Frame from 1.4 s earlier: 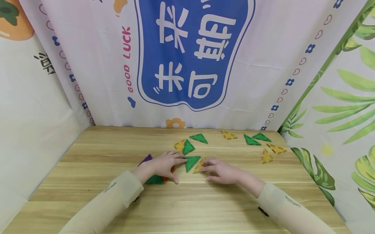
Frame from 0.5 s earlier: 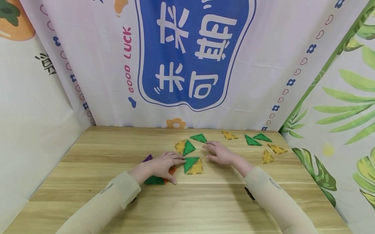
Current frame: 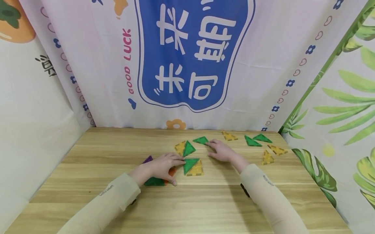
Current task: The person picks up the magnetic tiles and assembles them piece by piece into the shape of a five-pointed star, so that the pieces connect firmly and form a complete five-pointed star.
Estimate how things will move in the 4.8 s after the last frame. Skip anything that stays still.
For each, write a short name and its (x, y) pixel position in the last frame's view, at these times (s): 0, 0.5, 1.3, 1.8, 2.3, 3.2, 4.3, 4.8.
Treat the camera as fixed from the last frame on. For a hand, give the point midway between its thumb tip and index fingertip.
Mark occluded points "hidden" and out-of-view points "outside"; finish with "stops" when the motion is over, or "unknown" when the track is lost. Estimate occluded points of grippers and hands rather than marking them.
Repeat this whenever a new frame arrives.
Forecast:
green triangular magnetic tile: (202, 140) (212, 148) (214, 157) (215, 157) (213, 157) hidden hidden (210, 159)
yellow triangular magnetic tile: (229, 136) (229, 136) (229, 136) (226, 136) (227, 140) (229, 145) (220, 157) (218, 158)
left hand: (177, 173) (177, 172) (193, 168) (202, 167) (199, 168) unknown
right hand: (202, 148) (213, 151) (216, 148) (222, 140) (223, 144) (226, 143) (215, 154) (214, 154)

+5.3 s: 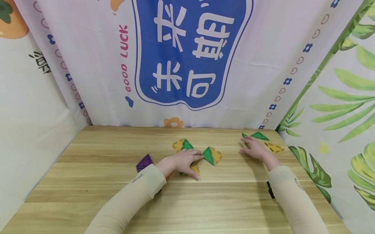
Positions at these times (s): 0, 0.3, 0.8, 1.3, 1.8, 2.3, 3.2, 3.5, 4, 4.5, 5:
green triangular magnetic tile: (208, 155) (207, 153) (205, 150) (203, 148) stops
yellow triangular magnetic tile: (216, 155) (215, 153) (213, 150) stops
green triangular magnetic tile: (244, 136) (247, 139) (244, 141) (238, 148) (234, 153) (231, 157) (218, 168) (219, 168) (220, 168) (217, 170) (213, 171)
yellow triangular magnetic tile: (265, 154) (265, 154) (265, 154) (265, 154) (265, 154) (265, 154) (265, 154) (265, 154) (266, 155) (256, 158) (240, 163)
left hand: (197, 166) (196, 163) (194, 158) (193, 157) unknown
right hand: (235, 144) (242, 144) (240, 147) (236, 155) (232, 154) (228, 156) (216, 164) (237, 154) (259, 155) (250, 158) (235, 162)

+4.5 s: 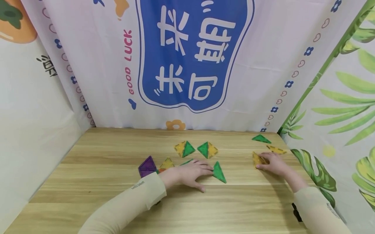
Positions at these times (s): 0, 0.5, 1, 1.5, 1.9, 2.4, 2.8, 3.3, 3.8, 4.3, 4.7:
yellow triangular magnetic tile: (258, 161) (242, 166) (229, 169) (226, 169) stops
green triangular magnetic tile: (261, 138) (261, 138) (261, 138) (261, 138) (261, 138) (261, 138) (261, 138) (261, 138) (257, 139) (245, 141) (236, 146)
right hand: (251, 160) (237, 164) (224, 168) (220, 168) (228, 158) (245, 147) (247, 143) (247, 144) (245, 144) (237, 148) (232, 154)

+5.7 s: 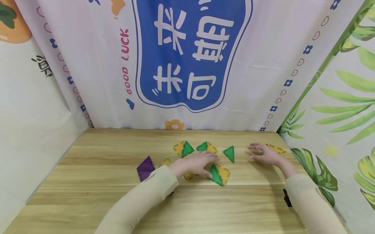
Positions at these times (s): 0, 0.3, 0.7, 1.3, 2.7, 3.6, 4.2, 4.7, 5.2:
yellow triangular magnetic tile: (277, 149) (273, 149) (269, 150) (257, 153) (242, 154) (236, 155) stops
left hand: (211, 168) (217, 161) (221, 162) (218, 165) unknown
right hand: (244, 152) (260, 149) (261, 150) (251, 157) (236, 151) (223, 143) (187, 158) (167, 170) (166, 172)

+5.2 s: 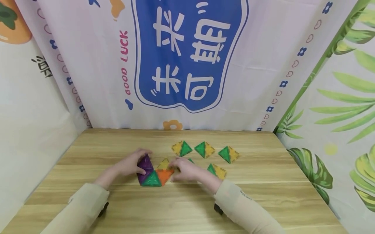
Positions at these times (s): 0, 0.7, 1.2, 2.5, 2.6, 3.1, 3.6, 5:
green triangular magnetic tile: (191, 161) (191, 161) (191, 161) (191, 161) (191, 161) (191, 161) (191, 161) (201, 173)
yellow triangular magnetic tile: (187, 174) (187, 174) (187, 174) (187, 174) (187, 174) (187, 174) (187, 174) (192, 180)
left hand: (144, 162) (142, 162) (143, 161) (149, 156) (150, 156) (152, 159) (151, 159) (153, 170)
right hand: (164, 172) (162, 163) (162, 162) (162, 158) (161, 159) (159, 160) (161, 159) (187, 168)

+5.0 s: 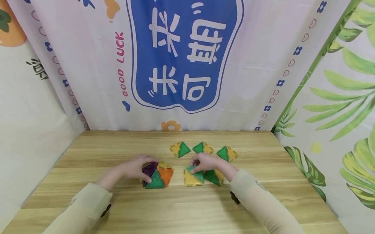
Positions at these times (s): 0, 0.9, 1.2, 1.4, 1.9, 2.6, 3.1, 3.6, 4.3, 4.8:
green triangular magnetic tile: (197, 174) (197, 159) (194, 157) (190, 156) (181, 154) (178, 157) (177, 159) (176, 162) (174, 163) (172, 167)
yellow triangular magnetic tile: (190, 180) (189, 160) (185, 158) (181, 156) (172, 155) (171, 157) (170, 159) (169, 162) (167, 165) (165, 170)
multicolored five-triangle magnetic tile assembly: (157, 173) (172, 179) (175, 178) (175, 178) (175, 178) (175, 178) (175, 178) (174, 179) (174, 180) (176, 182)
left hand: (151, 171) (165, 177) (166, 169) (164, 157) (164, 151) (164, 152) (163, 155) (163, 157) (161, 159) (159, 164)
right hand: (186, 169) (191, 152) (190, 150) (185, 151) (175, 147) (172, 148) (171, 152) (171, 154) (199, 162) (208, 175)

